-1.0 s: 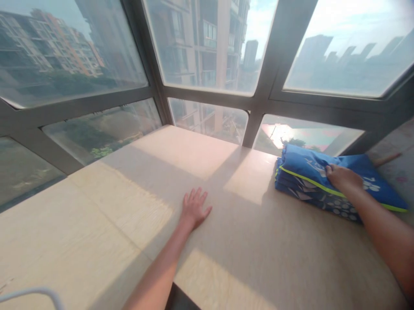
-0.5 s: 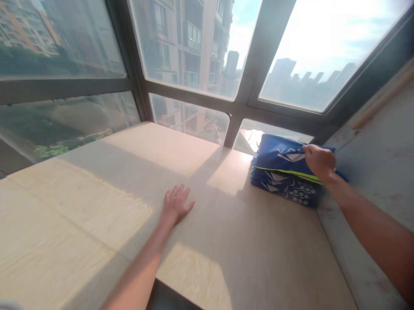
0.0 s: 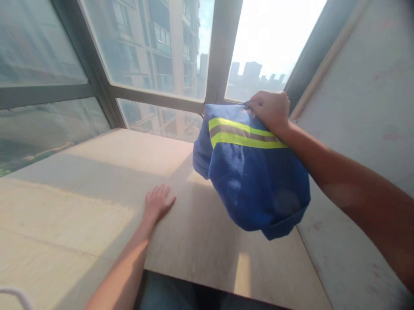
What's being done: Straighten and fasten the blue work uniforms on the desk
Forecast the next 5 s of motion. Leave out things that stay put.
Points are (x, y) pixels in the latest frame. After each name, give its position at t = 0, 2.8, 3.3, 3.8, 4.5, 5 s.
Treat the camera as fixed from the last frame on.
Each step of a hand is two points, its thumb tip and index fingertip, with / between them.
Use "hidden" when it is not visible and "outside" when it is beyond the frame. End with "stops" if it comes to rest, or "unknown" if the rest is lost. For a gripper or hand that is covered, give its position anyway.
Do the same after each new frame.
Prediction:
blue work jacket with reflective stripe: (252, 168) hidden (141, 165) (154, 186) (168, 208) (175, 204)
right hand: (250, 102)/(256, 102) (227, 219)/(220, 209) (226, 220)/(220, 212) (229, 220)/(221, 211) (230, 219)/(223, 212) (204, 224)/(202, 220)

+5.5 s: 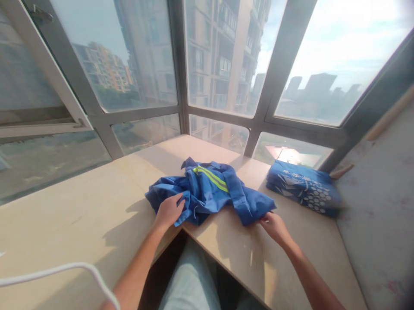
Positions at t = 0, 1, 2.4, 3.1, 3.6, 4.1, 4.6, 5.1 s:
blue work jacket with reflective stripe: (208, 192) (199, 181) (225, 198) stops
left hand: (185, 200)/(186, 197) (172, 179)/(172, 175) (221, 215)/(222, 217) (228, 228)/(226, 227) (221, 219)/(220, 213) (224, 223)/(229, 221) (223, 221)/(227, 221) (222, 226)/(228, 224)
right hand: (262, 217)/(261, 219) (215, 136)/(218, 131) (253, 217)/(248, 215) (248, 230)/(241, 219) (241, 222)/(236, 221) (238, 224)/(235, 227) (231, 225)/(227, 222) (237, 218)/(233, 215)

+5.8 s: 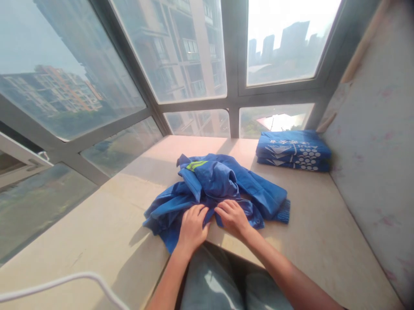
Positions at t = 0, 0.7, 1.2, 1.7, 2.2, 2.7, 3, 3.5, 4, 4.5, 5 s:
left hand: (206, 220)/(208, 208) (211, 207)/(216, 204) (211, 209)/(217, 207) (212, 209)/(216, 208) (211, 211)/(216, 207) (212, 211)/(216, 207) (212, 211)/(217, 207) (189, 214)/(191, 215) (205, 204)/(209, 200) (211, 203)/(211, 202) (208, 205)/(212, 206)
right hand: (223, 210)/(217, 207) (221, 203)/(217, 203) (220, 204)/(217, 205) (218, 211)/(217, 210) (220, 211)/(217, 212) (221, 211)/(222, 215) (220, 205)/(220, 208) (238, 188)/(239, 191) (219, 195)/(219, 196) (217, 200)/(213, 200) (214, 204)/(214, 209)

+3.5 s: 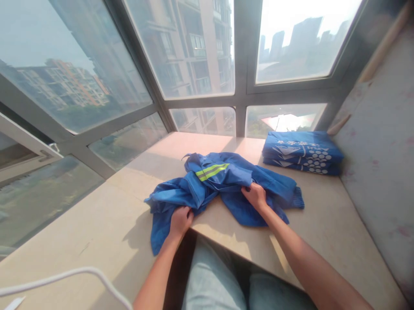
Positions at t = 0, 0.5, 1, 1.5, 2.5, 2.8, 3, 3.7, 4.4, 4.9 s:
left hand: (192, 210)/(194, 212) (209, 201)/(213, 197) (214, 200)/(215, 199) (211, 202)/(215, 203) (215, 207)/(219, 208) (209, 209)/(213, 209) (190, 208)/(196, 205) (210, 195)/(210, 187) (210, 195)/(210, 189) (210, 196)/(214, 196)
right hand: (242, 187)/(243, 190) (223, 194)/(223, 194) (220, 198)/(217, 198) (218, 202)/(217, 207) (221, 197)/(219, 198) (227, 195)/(224, 194) (238, 193)/(236, 191) (217, 190)/(215, 187) (216, 196)/(213, 195) (216, 196)/(214, 198)

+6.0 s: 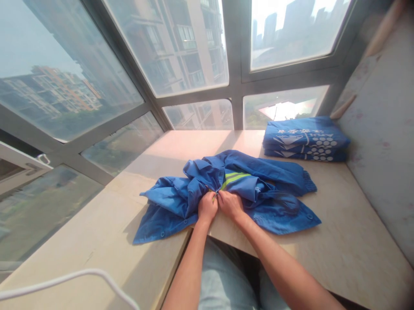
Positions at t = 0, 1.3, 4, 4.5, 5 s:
blue work jacket with reflective stripe: (224, 180) (224, 180) hidden (167, 162) (176, 159)
left hand: (215, 197)/(218, 196) (192, 201)/(194, 199) unknown
right hand: (220, 195)/(219, 197) (237, 178)/(233, 179) (297, 204)/(288, 202) (295, 203)/(287, 202) (295, 201)/(288, 201)

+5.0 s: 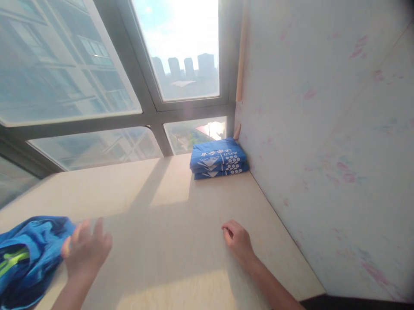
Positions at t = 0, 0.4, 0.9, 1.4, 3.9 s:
blue work jacket with reflective stripe: (219, 155) (219, 155) (217, 156) (215, 153) (150, 275)
right hand: (227, 229)/(222, 231) (229, 209)/(225, 209) (218, 154)/(219, 148) (217, 142)/(217, 142) unknown

